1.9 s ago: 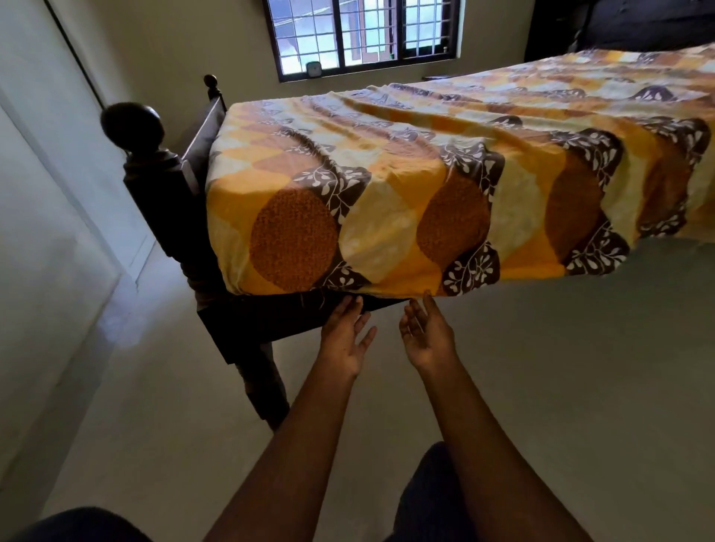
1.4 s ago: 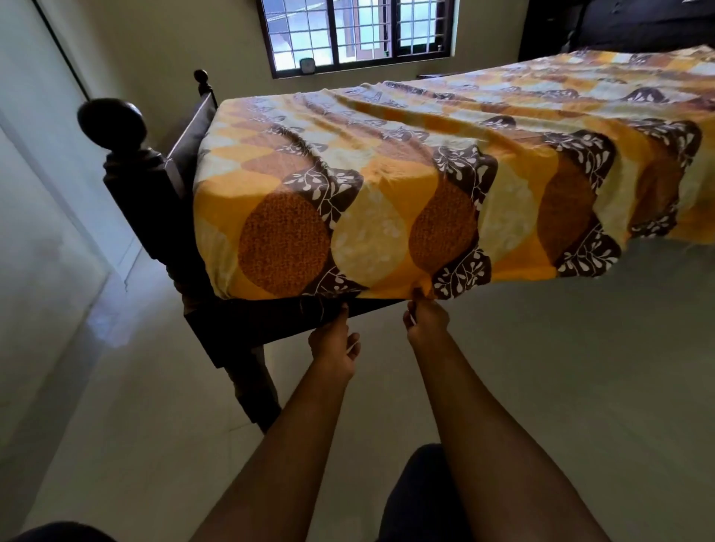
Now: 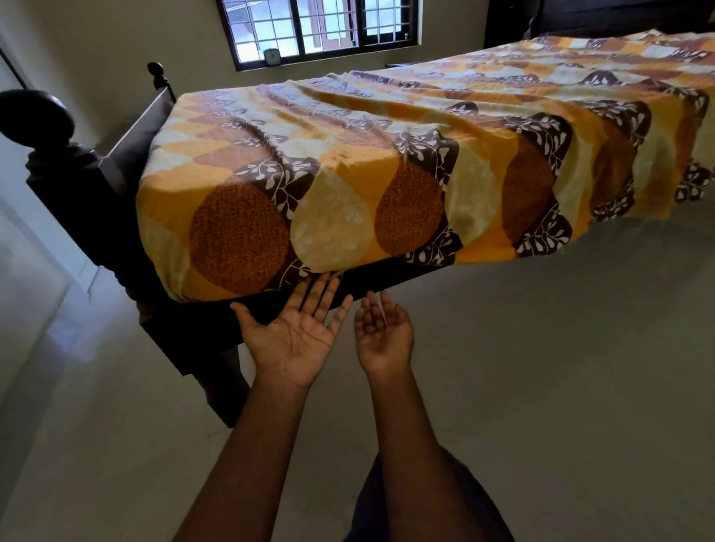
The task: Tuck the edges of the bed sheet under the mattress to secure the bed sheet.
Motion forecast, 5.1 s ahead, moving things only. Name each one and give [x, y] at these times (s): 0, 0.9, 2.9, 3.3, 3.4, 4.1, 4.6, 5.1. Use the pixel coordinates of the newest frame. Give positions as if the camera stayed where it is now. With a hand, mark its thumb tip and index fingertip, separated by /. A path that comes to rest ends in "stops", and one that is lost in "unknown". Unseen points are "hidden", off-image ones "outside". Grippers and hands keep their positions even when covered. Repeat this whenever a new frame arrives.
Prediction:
orange and brown patterned bed sheet: [419, 156] [431, 149] [557, 74] [561, 67] [563, 65] [562, 103] [524, 135] [498, 159]
left hand: [238, 296]/[315, 276] [286, 295]/[302, 286] unknown
right hand: [389, 301]/[374, 289] [358, 267]/[346, 257] [713, 114]/[705, 129] unknown

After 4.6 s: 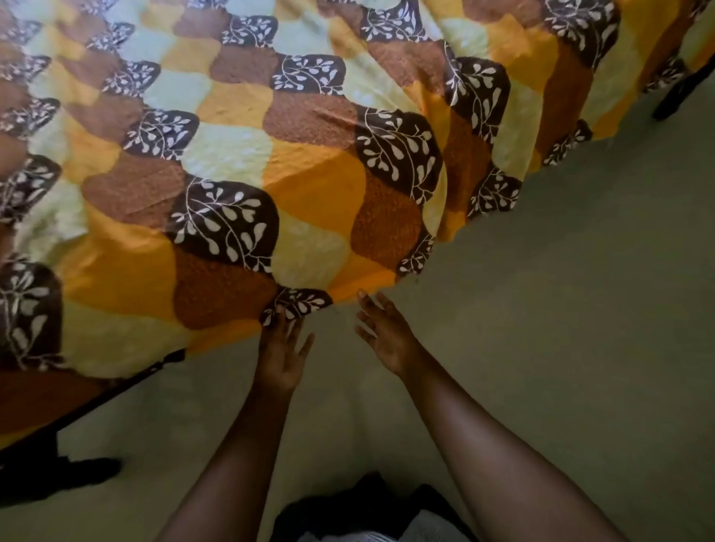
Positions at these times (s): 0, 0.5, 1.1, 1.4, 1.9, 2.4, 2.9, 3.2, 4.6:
orange and brown patterned bed sheet: [285, 145] [259, 184] [273, 166] [271, 163] [277, 160] [281, 145] [281, 145] [278, 142] [200, 219]
left hand: [281, 314]/[283, 306] [285, 309]/[283, 312] [287, 282]/[312, 267] [282, 284]/[306, 260] [295, 283]/[314, 268] [291, 271]/[315, 253] [282, 278]/[311, 253] [280, 277]/[309, 250] [189, 344]/[207, 323]
right hand: [357, 295]/[373, 294] [331, 291]/[334, 295] [361, 274]/[360, 277] [374, 262]/[355, 250] [369, 236]/[352, 231] [390, 231]/[370, 220] [369, 225]/[364, 226] [390, 219]/[364, 208] [246, 305]/[239, 294]

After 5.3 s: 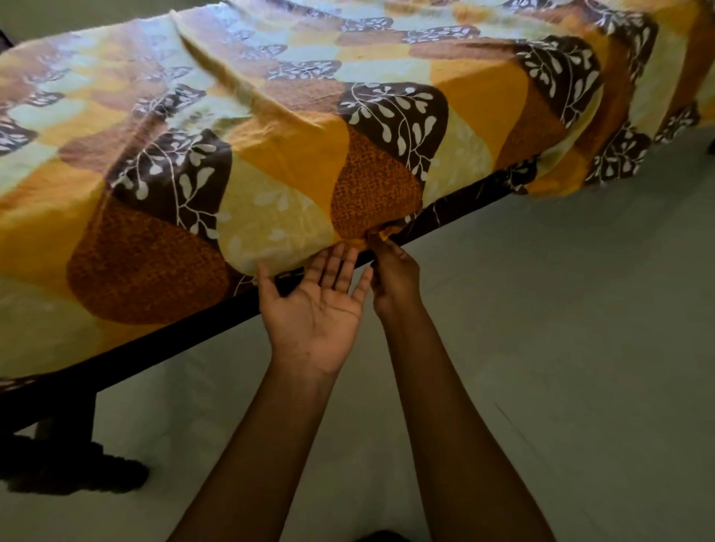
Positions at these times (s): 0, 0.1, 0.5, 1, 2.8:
orange and brown patterned bed sheet: [324, 145] [327, 141] [329, 134] [363, 120] outside
left hand: [272, 261]/[335, 248] [273, 265]/[336, 246] [293, 252]/[338, 234] [333, 248]/[371, 230] [571, 84]/[557, 53]
right hand: [368, 234]/[366, 234] [378, 234]/[371, 233] [399, 211]/[357, 197] [453, 217]/[420, 203] [623, 18]/[636, 12]

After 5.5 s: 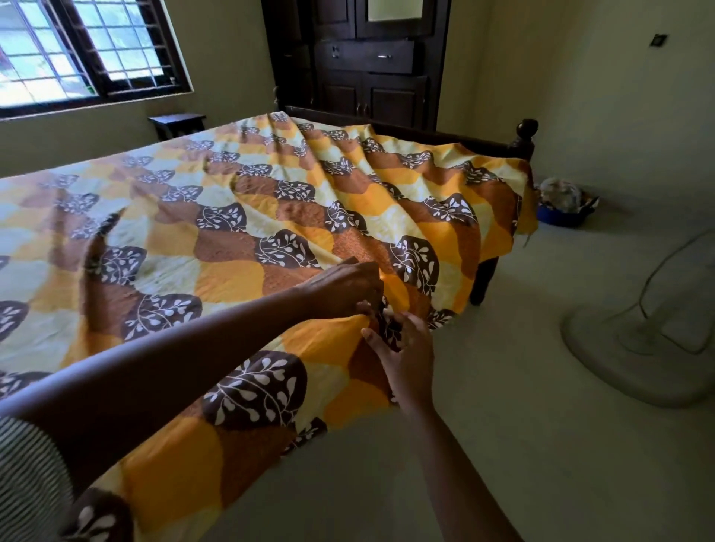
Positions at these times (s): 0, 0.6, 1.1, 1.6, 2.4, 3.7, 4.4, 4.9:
orange and brown patterned bed sheet: [240, 263] [245, 259] [217, 292] [228, 294] [212, 313] [182, 326] [187, 325] [169, 340]
right hand: [364, 325]/[382, 310] [381, 333]/[384, 334] [404, 393]/[403, 407] [393, 413]/[414, 392] [366, 394]/[362, 396] [334, 413]/[318, 407] [348, 412]/[321, 403] [293, 466]/[266, 460]

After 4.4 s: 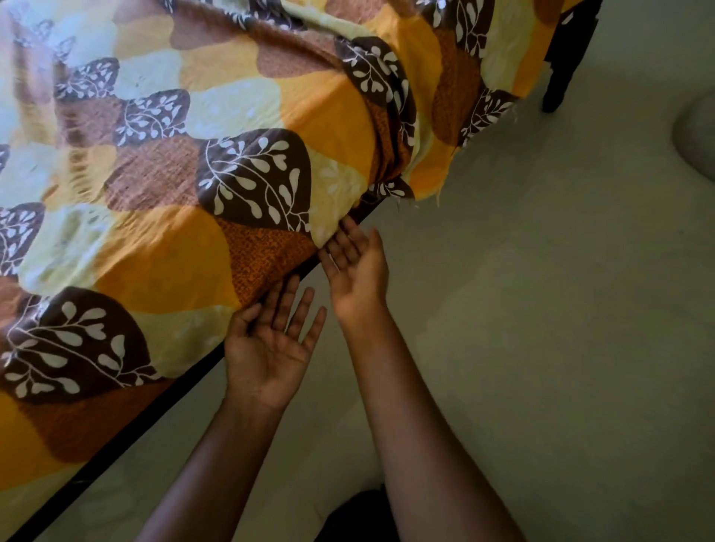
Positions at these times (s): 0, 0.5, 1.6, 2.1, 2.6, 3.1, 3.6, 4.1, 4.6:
orange and brown patterned bed sheet: [207, 173] [194, 191] [193, 158] stops
left hand: [267, 301]/[288, 274] [195, 338]/[233, 308] [217, 330]/[236, 283] unknown
right hand: [365, 224]/[336, 219] [312, 281]/[288, 280] [277, 267]/[250, 264] [119, 224]/[125, 191] [133, 229]/[125, 195] [157, 215]/[151, 190] outside outside outside

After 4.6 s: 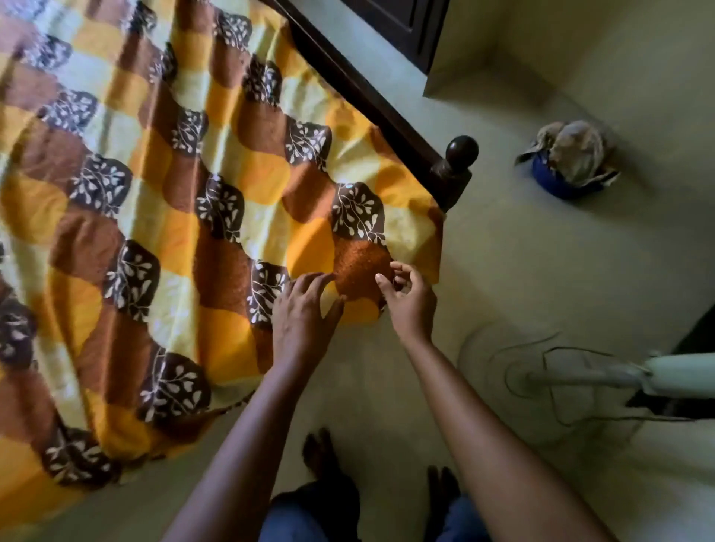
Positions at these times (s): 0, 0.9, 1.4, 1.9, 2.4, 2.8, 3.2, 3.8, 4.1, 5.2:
orange and brown patterned bed sheet: [179, 229] [303, 286] [324, 296] [314, 282] [336, 271] [342, 269] [341, 257] [347, 251] [343, 247] [352, 268]
left hand: [339, 297]/[331, 273] [359, 290]/[363, 276] [414, 286]/[414, 275] [414, 263]/[415, 249] [453, 266]/[452, 254] [427, 251]/[426, 242] [433, 248]/[435, 236] [456, 244]/[453, 235] [452, 241]/[459, 230] [439, 291]/[448, 304]
right hand: [379, 275]/[392, 268] [383, 275]/[386, 269] [440, 272]/[440, 260] [425, 258]/[426, 256] [462, 255]/[457, 256] [450, 291]/[449, 260] [461, 261]/[452, 254] [455, 263]/[455, 244] [453, 249]/[446, 240] [453, 264]/[446, 252]

